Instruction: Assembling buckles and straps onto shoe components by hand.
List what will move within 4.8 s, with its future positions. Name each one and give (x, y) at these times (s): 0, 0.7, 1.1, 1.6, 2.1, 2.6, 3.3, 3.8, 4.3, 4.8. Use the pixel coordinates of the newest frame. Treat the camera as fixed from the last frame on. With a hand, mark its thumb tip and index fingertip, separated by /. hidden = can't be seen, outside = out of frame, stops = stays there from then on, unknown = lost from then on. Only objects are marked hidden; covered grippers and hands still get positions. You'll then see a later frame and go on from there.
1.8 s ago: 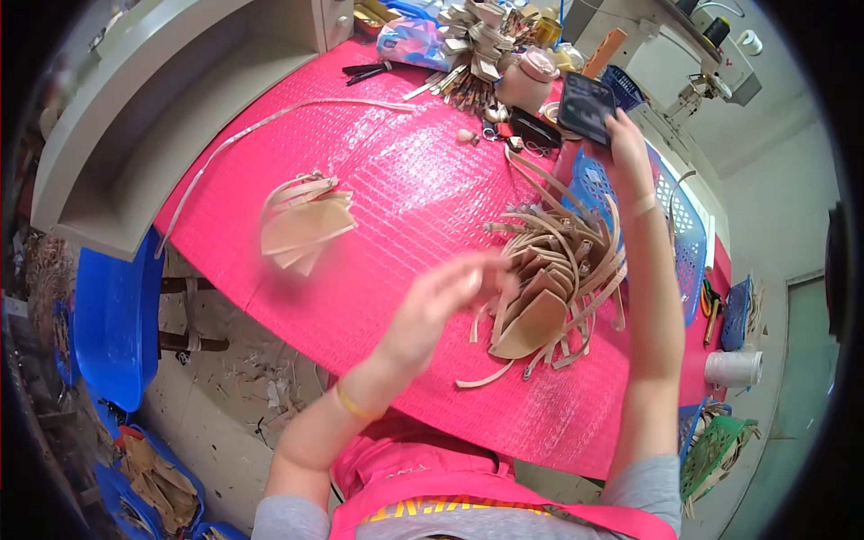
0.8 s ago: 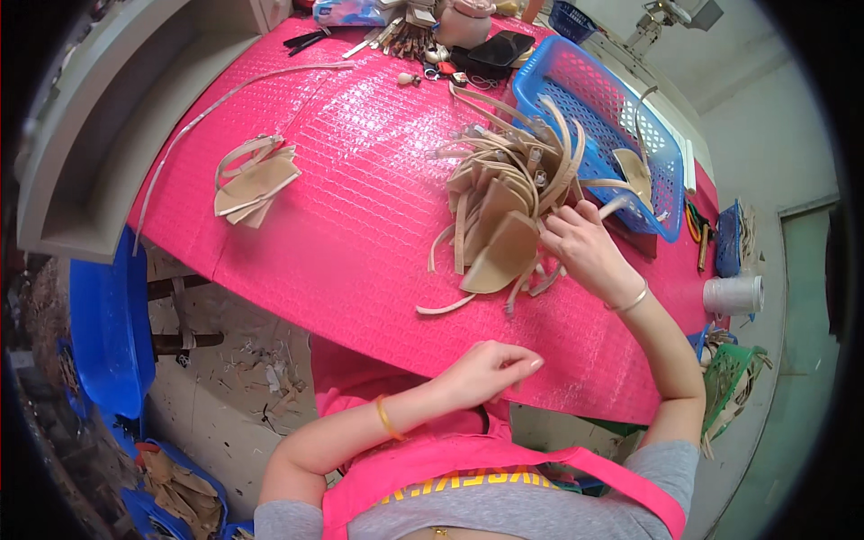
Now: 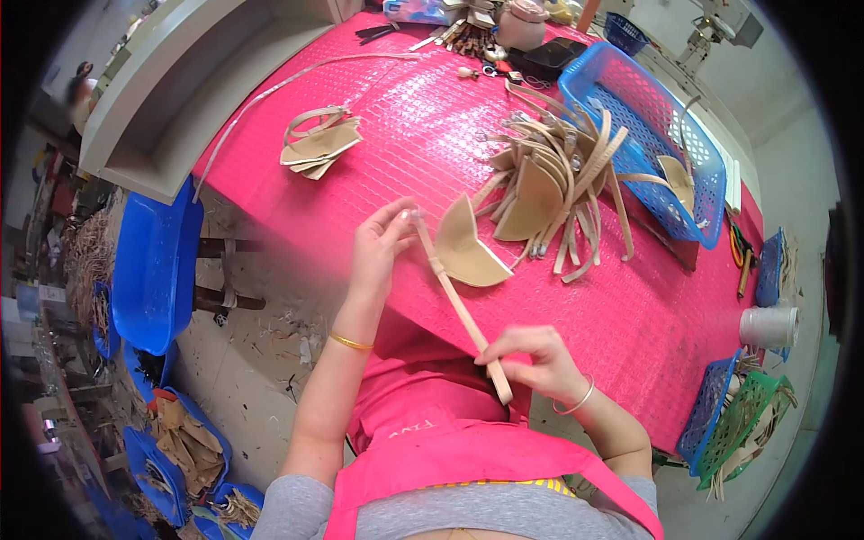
beige heel piece with buckle strap: (466, 250) (452, 222) (454, 222) (453, 231) (454, 235) (454, 225) (452, 236) (454, 235) (451, 229) (441, 231)
left hand: (405, 213)/(408, 198) (418, 230)/(427, 216) (417, 235)/(428, 225) (420, 238)/(426, 219) (443, 255)/(454, 259) (432, 237)/(452, 239) (428, 248)/(450, 266) (430, 253)/(446, 248) (436, 260)/(445, 236) (436, 259)/(437, 251)
right hand: (496, 360)/(478, 338) (438, 250)/(436, 259) (438, 248)/(432, 255) (435, 265)/(422, 270) (464, 266)/(468, 235) (458, 293)/(443, 273) (445, 231)/(449, 239) (452, 236)/(445, 238) (461, 250)/(468, 264) (443, 227)/(446, 240)

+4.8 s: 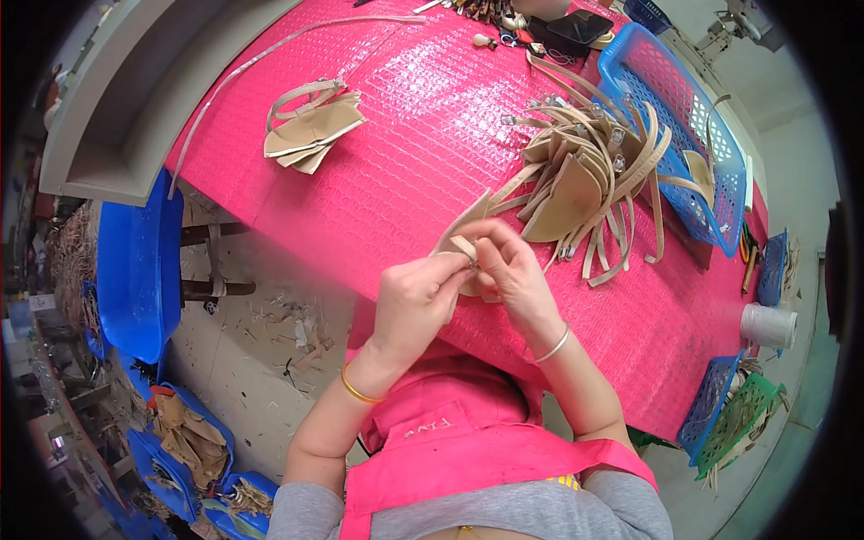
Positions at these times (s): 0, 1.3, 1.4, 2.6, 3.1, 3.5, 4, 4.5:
stack of beige shoe heel pieces: (313, 130) (313, 130) (313, 130) (313, 130) (313, 130) (344, 123) (304, 58) (304, 58)
beige heel piece with buckle strap: (466, 232) (319, 129) (319, 129) (319, 129) (319, 129) (360, 133) (306, 72) (306, 72)
beige heel piece with buckle strap: (564, 204) (564, 204) (564, 204) (564, 204) (564, 204) (564, 204) (571, 206) (525, 207)
left hand: (462, 268)/(463, 259) (564, 485)/(589, 469) (573, 477)/(599, 462) (220, 537)/outside (157, 148)/(197, 115) (341, 118)/(309, 90) (313, 89)/(272, 56) (499, 232)/(515, 208)
right hand: (473, 233)/(474, 246) (403, 117)/(384, 67) (448, 136)/(429, 94) outside (771, 446)/(769, 437) (602, 410)/(590, 418) (623, 199)/(613, 174) (552, 268)/(565, 274)

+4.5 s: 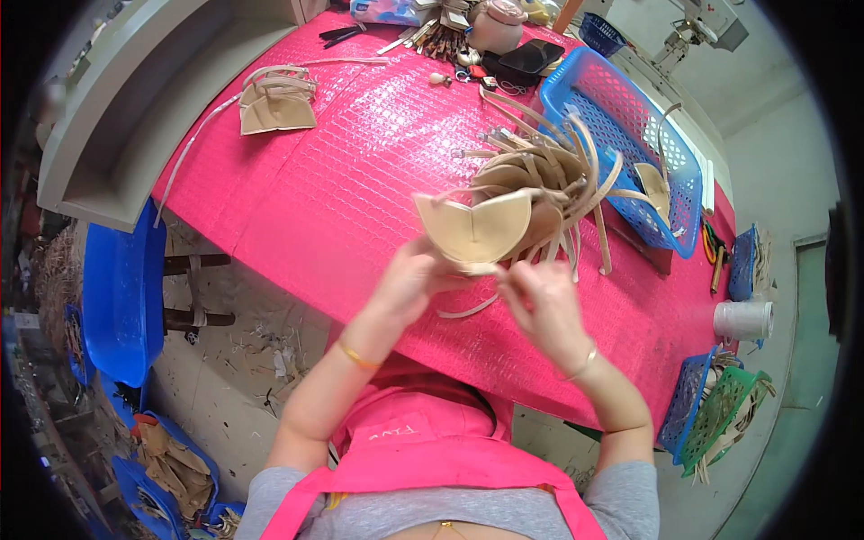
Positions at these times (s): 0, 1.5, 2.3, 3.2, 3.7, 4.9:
beige heel piece with buckle strap: (474, 229) (402, 230) (390, 241) (398, 248) (394, 250) (405, 248)
left hand: (452, 254)/(468, 232) (333, 221)/(347, 210) (340, 233)/(347, 216) (360, 255)/(382, 249) (356, 257)/(378, 252) (371, 268)/(368, 258)
right hand: (503, 284)/(516, 289) (368, 251)/(364, 257) (359, 266)/(355, 268) (401, 316)/(380, 298) (385, 325)/(369, 313) (386, 258)/(395, 269)

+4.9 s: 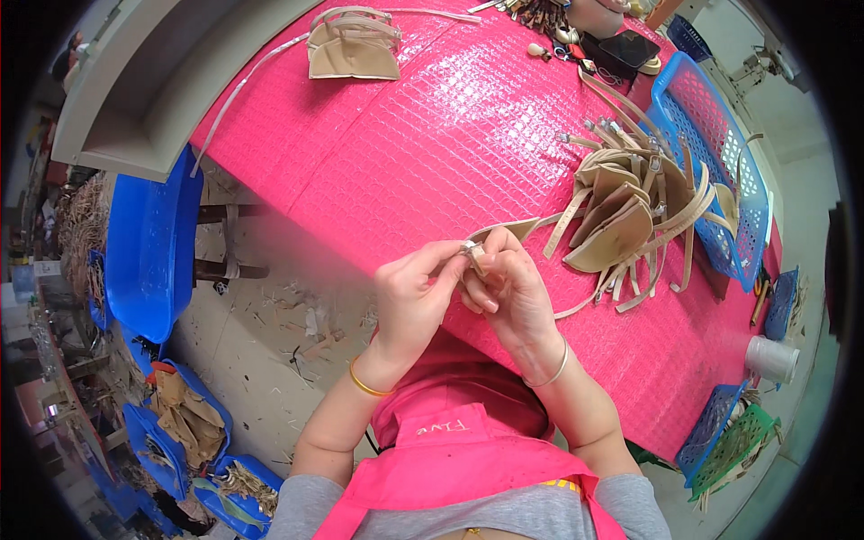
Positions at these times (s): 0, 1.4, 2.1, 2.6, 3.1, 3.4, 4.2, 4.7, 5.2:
beige heel piece with buckle strap: (499, 235) (368, 83) stops
beige heel piece with buckle strap: (612, 239) (612, 239) (589, 265) (548, 247) (482, 240) (481, 229) (488, 227) (471, 225) (479, 225)
left hand: (462, 253)/(459, 242) (398, 252)/(411, 233) (588, 278)/(601, 283) (503, 237)/(506, 226) (433, 201)/(441, 180) (431, 214)/(441, 195) (428, 241)/(440, 216) (411, 238)/(405, 213) (440, 248)/(465, 240)
right hand: (486, 247)/(493, 260) (491, 148)/(482, 133) (635, 292)/(636, 287) (547, 342)/(532, 328) (489, 306)/(476, 297) (458, 247)/(448, 252) (438, 249)/(435, 251) (464, 249)/(454, 240) (458, 283)/(451, 262)

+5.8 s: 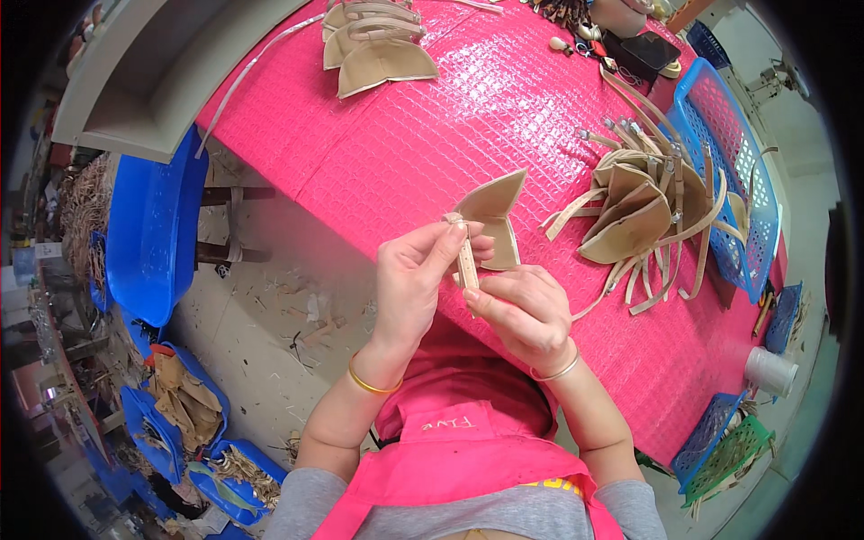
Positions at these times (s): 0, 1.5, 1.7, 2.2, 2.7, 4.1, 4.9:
beige heel piece with buckle strap: (491, 219) (472, 216) (470, 221) (474, 254) (449, 242) (452, 246) (446, 252)
left hand: (455, 226)/(476, 228) (441, 251)/(445, 233) (443, 249)/(443, 232) (466, 275)/(465, 263) (413, 194)/(420, 178) (449, 290)/(452, 300) (441, 292)/(441, 295)
right hand: (479, 311)/(472, 296) (473, 244)/(480, 262) (468, 240)/(475, 254) (471, 219)/(471, 228) (477, 241)/(481, 211) (461, 286)/(460, 275) (458, 291)/(463, 289)

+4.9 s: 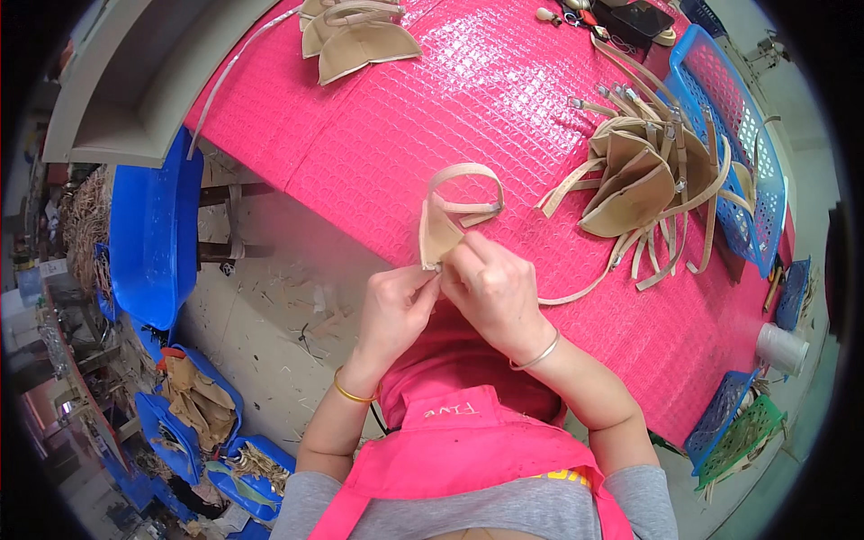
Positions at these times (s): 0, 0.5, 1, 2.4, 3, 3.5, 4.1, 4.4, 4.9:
beige heel piece with buckle strap: (440, 232) (448, 237) (450, 249) (475, 243) (478, 234) (473, 234) (465, 244) (461, 240) (451, 241)
left hand: (437, 274)/(438, 278) (431, 255)/(438, 255) (421, 260)/(434, 262) (467, 220)/(467, 213) (476, 223)/(476, 196) (470, 230)/(465, 207) (459, 239)/(457, 215) (466, 240)/(459, 208) (443, 232)/(442, 214)
right hand: (455, 273)/(459, 271) (444, 273)/(458, 262) (479, 257)/(480, 252) (506, 257)/(501, 239) (509, 239)/(505, 224) (505, 218)/(501, 217) (483, 230)/(483, 212) (478, 225)/(475, 202) (478, 229)/(473, 214)

